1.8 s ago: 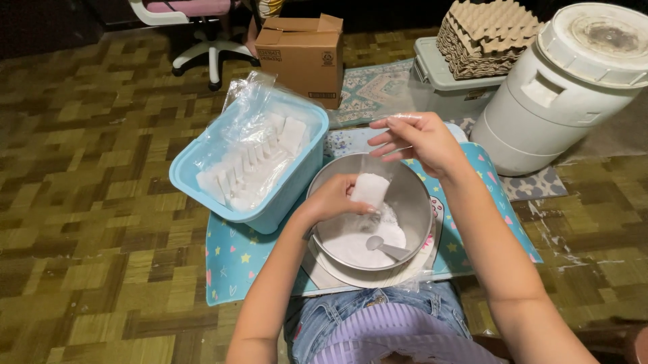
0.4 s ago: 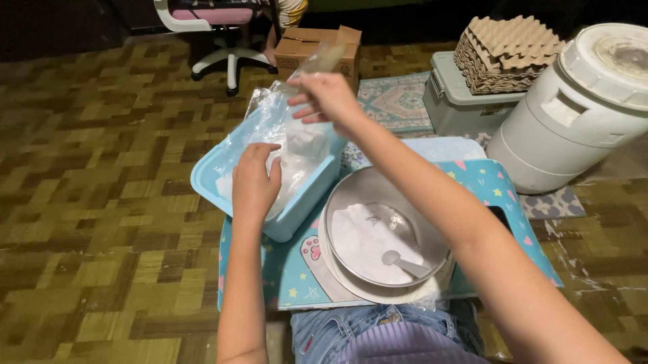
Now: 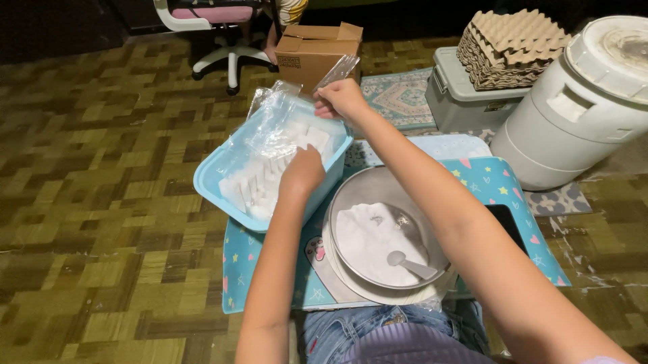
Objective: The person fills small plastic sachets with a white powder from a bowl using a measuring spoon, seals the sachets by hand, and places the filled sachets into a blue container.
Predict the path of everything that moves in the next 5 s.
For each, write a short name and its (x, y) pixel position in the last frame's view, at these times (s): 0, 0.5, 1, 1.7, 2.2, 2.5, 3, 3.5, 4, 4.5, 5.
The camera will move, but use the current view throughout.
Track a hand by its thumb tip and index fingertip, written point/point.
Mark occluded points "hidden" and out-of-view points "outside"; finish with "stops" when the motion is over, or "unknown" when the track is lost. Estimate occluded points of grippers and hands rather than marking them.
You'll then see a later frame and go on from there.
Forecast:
left hand: (315, 164)/(306, 149) (358, 123)/(345, 117) (403, 203)/(399, 195) (402, 237)/(408, 217) (393, 222)/(399, 207) (340, 228)/(332, 200) (326, 225)/(329, 214) (329, 229)/(326, 219) stops
right hand: (319, 89)/(315, 95) (357, 140)/(361, 141) (419, 204)/(406, 208) (445, 293)/(457, 271) (456, 295)/(457, 270) (467, 281)/(464, 265) (458, 213)/(442, 206) (469, 208)/(458, 200) (460, 219)/(442, 207) (447, 207)/(443, 214) (447, 207)/(445, 209)

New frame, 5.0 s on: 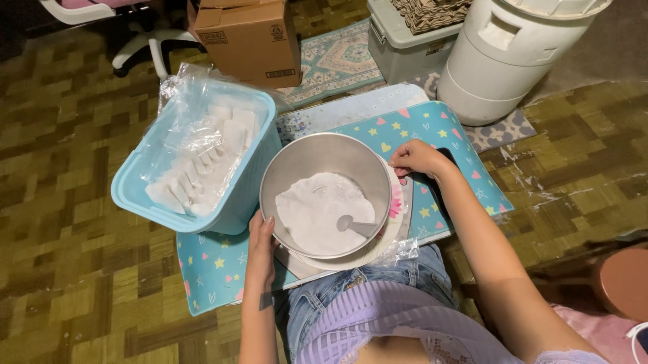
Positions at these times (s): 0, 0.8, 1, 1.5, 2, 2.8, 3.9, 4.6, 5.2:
small clear plastic sachet: hidden (401, 162) (397, 172) (393, 153) (370, 115) (352, 162) (312, 169) (311, 180) (312, 173)
left hand: (270, 218)/(268, 202) (269, 214)/(265, 203) (268, 213)/(266, 201) (292, 205)/(253, 175) (383, 146)/(384, 87) (237, 147)/(244, 152) (309, 141)/(293, 168) (306, 158)/(303, 158) (306, 155)/(304, 154)
right hand: (391, 163)/(390, 166) (406, 154)/(411, 155) (403, 171)/(410, 173) (396, 140)/(398, 143) (388, 88)/(390, 94) (362, 146)/(361, 146) (312, 147)/(311, 148) (316, 167)/(317, 156) (320, 153)/(314, 146)

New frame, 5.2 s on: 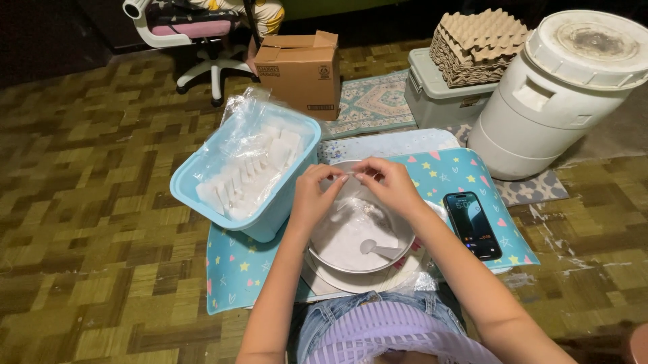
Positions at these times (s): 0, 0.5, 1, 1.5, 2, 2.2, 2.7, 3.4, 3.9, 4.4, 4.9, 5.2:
small clear plastic sachet: (349, 194) (349, 199) (346, 201) (344, 206) (345, 205) (347, 205) (349, 201) (350, 202) (349, 202) (349, 200) (347, 192) (345, 191)
left hand: (347, 178)/(345, 177) (352, 183)/(343, 185) (350, 180)/(345, 180) (346, 179)/(355, 180) (351, 179)/(359, 174) (353, 182)/(363, 175) (358, 204)/(353, 158) (351, 214)/(350, 178) (351, 207)/(348, 191) (346, 202)/(341, 193) (346, 198)/(342, 188) (344, 194)/(341, 185)
right hand: (358, 178)/(354, 171) (351, 187)/(348, 176) (353, 192)/(353, 190) (346, 200)/(348, 201) (345, 201)/(350, 196) (349, 198)/(351, 199) (354, 186)/(351, 185) (354, 186)/(338, 182) (352, 205)/(339, 193) (356, 205)/(342, 189) (391, 243)/(387, 231) (392, 250)/(385, 243)

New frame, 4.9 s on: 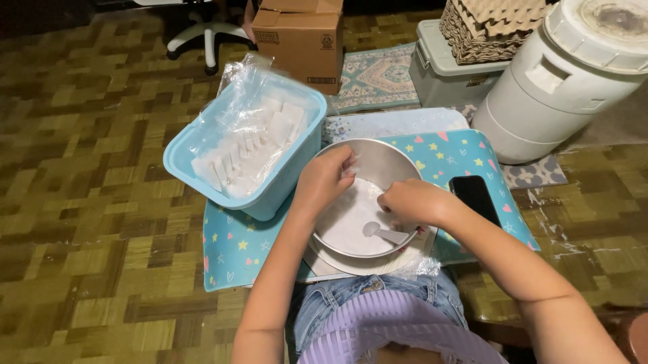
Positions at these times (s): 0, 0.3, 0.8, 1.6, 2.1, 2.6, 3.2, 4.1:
grey plastic measuring spoon: (384, 233) (384, 233) (373, 208) (363, 213) (371, 207) (402, 147) (394, 149) (379, 160)
left hand: (350, 178)/(347, 168) (349, 174)/(346, 165) (347, 173)/(346, 165) (347, 173)/(345, 164) (348, 173)/(346, 161) (352, 180)/(353, 155) (353, 178)/(352, 155) (358, 185)/(358, 150)
right hand: (395, 226)/(391, 214) (395, 234)/(388, 226) (373, 215)/(365, 210) (358, 221)/(354, 223) (377, 190)/(372, 195) (426, 138)/(419, 138) (414, 141)/(409, 142) (394, 149)/(388, 149)

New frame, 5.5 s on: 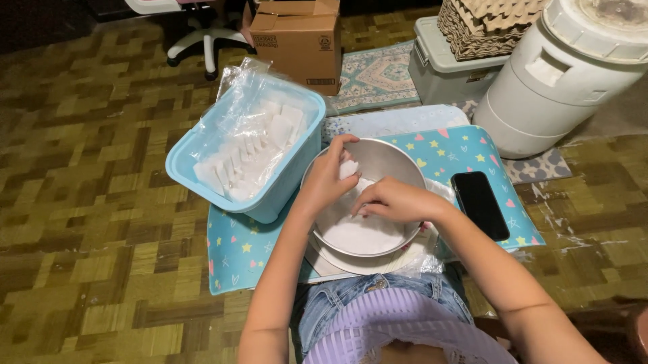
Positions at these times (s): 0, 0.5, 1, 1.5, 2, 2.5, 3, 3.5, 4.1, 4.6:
small clear plastic sachet: (349, 172) (350, 171) (350, 172) (349, 173) (349, 169) (348, 173) (351, 175) (355, 178) (359, 188) (364, 191)
grey plastic measuring spoon: (359, 209) (372, 209) (393, 148) (373, 160) (390, 180) (358, 214) (382, 208) (414, 185) (427, 173) (423, 171)
left hand: (356, 177)/(355, 142) (356, 176)/(355, 140) (359, 178)/(357, 141) (359, 179)/(357, 139) (357, 175)/(354, 136) (359, 179)/(359, 139) (361, 185)/(362, 141) (360, 189)/(364, 160) (358, 162)/(370, 145) (356, 171)/(365, 174)
right hand: (360, 213)/(354, 216) (387, 183)/(378, 190) (422, 130)/(411, 133) (388, 154)/(376, 152) (425, 165)/(410, 166) (362, 213)/(353, 216) (398, 184)/(388, 191) (444, 168)/(432, 172) (461, 159)/(449, 159) (455, 158)/(444, 159)

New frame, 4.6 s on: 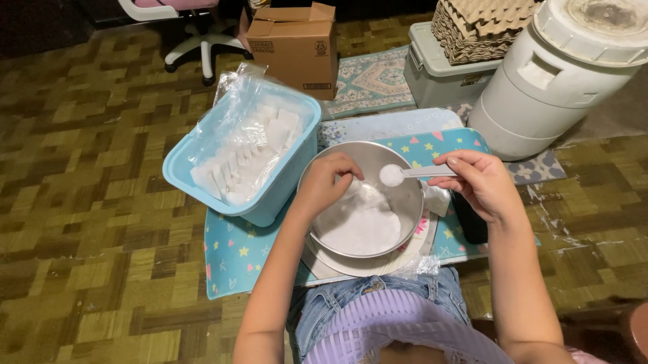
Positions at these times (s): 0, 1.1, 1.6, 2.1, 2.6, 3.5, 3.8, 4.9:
grey plastic measuring spoon: (417, 173) (420, 174) (421, 158) (408, 150) (403, 163) (386, 167) (378, 207) (385, 204)
left hand: (351, 174)/(361, 177) (357, 162)/(356, 158) (352, 168)/(360, 167) (353, 161)/(361, 156) (352, 172)/(368, 159) (345, 166)/(354, 151) stops
right hand: (449, 160)/(438, 161) (453, 161)/(441, 162) (469, 135)/(453, 143) (460, 133)/(443, 140) (419, 168)/(426, 156) (411, 165)/(390, 169) (400, 206)/(389, 202) (410, 183)/(400, 184)

